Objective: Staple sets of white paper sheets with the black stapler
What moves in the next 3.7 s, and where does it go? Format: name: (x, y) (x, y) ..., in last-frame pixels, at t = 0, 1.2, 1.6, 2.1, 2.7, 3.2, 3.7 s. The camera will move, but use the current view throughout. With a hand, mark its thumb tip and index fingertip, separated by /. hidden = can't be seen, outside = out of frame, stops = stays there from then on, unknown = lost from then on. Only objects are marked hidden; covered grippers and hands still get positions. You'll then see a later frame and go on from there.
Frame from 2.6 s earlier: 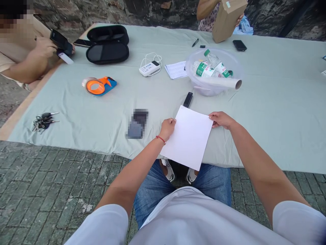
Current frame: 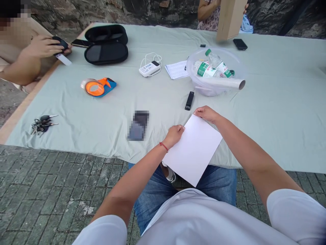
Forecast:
stack of white paper sheets: (194, 149) (196, 143) (192, 140) (191, 136) (191, 137) (191, 140) (190, 141)
left hand: (184, 128)/(184, 134) (180, 131)/(183, 135) (178, 128)/(180, 131) (178, 123)/(178, 127) (179, 124)/(179, 128) (179, 126)/(180, 130) (179, 127)/(179, 131)
right hand: (193, 114)/(195, 117) (188, 110)/(190, 111) (191, 112)/(193, 111) (192, 109)/(193, 109) (187, 99)/(186, 95) stops

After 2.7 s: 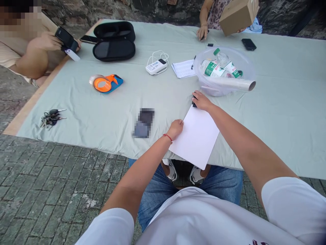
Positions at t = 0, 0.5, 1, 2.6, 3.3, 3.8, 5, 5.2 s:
stack of white paper sheets: (196, 136) (195, 139) (194, 140) (196, 142) (193, 161) (196, 163) (199, 162) (199, 161)
left hand: (184, 123)/(183, 126) (184, 125)/(184, 129) (183, 126)/(183, 129) (180, 130)/(180, 133) (173, 153)/(175, 158) (178, 156)/(179, 159) (183, 169)/(183, 167) (185, 166)/(183, 162)
right hand: (192, 98)/(191, 94) (192, 97)/(192, 94) (191, 96)/(190, 92) (221, 96)/(216, 97) (210, 171)/(208, 171) (213, 171)/(207, 168) (216, 170)/(212, 169) (214, 173)/(213, 168)

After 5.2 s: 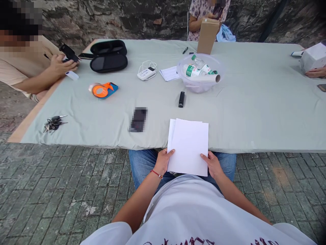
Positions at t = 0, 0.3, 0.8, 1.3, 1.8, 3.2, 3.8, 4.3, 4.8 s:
stack of white paper sheets: (188, 146) (194, 145) (194, 145) (194, 145) (198, 142) (196, 142) (198, 144) (196, 145) (195, 141)
left hand: (176, 150)/(175, 149) (174, 148)/(172, 146) (175, 148)/(177, 150) (176, 145)/(173, 150) (174, 146)/(174, 146) (175, 143)/(176, 146) (177, 143)/(174, 146) (174, 144)/(173, 145) (174, 145)/(174, 143)
right hand: (202, 154)/(202, 152) (209, 152)/(207, 150) (209, 150)/(207, 147) (209, 150)/(207, 148) (214, 147)/(212, 144) (213, 147)/(211, 144) (220, 141)/(219, 143) (222, 143)/(221, 144) (229, 142)/(232, 144)

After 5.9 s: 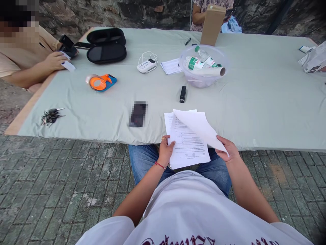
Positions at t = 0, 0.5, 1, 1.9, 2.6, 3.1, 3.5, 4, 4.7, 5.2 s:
stack of white paper sheets: (191, 138) (189, 140) (187, 139) (193, 113) (189, 111) (186, 115) (194, 141) (193, 136) (195, 127) (196, 126)
right hand: (216, 137)/(217, 137) (208, 141)/(207, 144) (204, 142)/(204, 146) (208, 120)/(206, 107) (205, 121)/(202, 114) (207, 128)/(204, 127) (209, 148)/(205, 147) (213, 143)/(209, 142) (205, 114)/(203, 113) (200, 111)/(199, 109)

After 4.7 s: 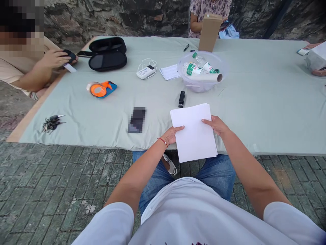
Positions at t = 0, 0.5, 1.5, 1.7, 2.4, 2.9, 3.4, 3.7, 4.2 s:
stack of white paper sheets: (194, 132) (195, 131) (191, 130) (195, 131) (198, 127) (198, 128) (198, 102) (203, 110) (207, 123)
left hand: (185, 128)/(187, 126) (187, 131)/(189, 126) (184, 128)/(184, 124) (180, 123)/(181, 122) (179, 120)/(179, 122) (179, 116)/(178, 116) (177, 99)/(170, 88) (187, 116)/(186, 108) (187, 123)/(187, 117)
right hand: (203, 120)/(202, 118) (199, 117)/(198, 114) (211, 113)/(207, 115) (205, 128)/(204, 125) (211, 120)/(207, 121) (208, 118)/(204, 116) (219, 105)/(213, 97) (211, 113)/(210, 104) (211, 116)/(207, 112)

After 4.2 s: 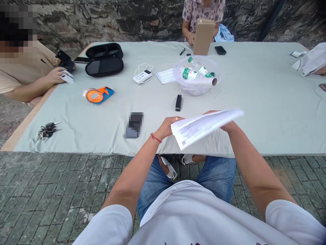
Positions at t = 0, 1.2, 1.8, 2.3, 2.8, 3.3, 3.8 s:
stack of white paper sheets: (204, 127) (192, 143) (185, 138) (190, 140) (190, 143) (190, 148) (190, 147)
left hand: (184, 127)/(184, 122) (170, 130)/(172, 132) (166, 124)/(167, 126) (169, 125)/(169, 127) (170, 126)/(168, 121) (168, 127)/(169, 127) (168, 127)/(169, 127)
right hand: (208, 121)/(203, 116) (209, 150)/(204, 148) (206, 152)/(203, 152) (212, 158)/(207, 157) stops

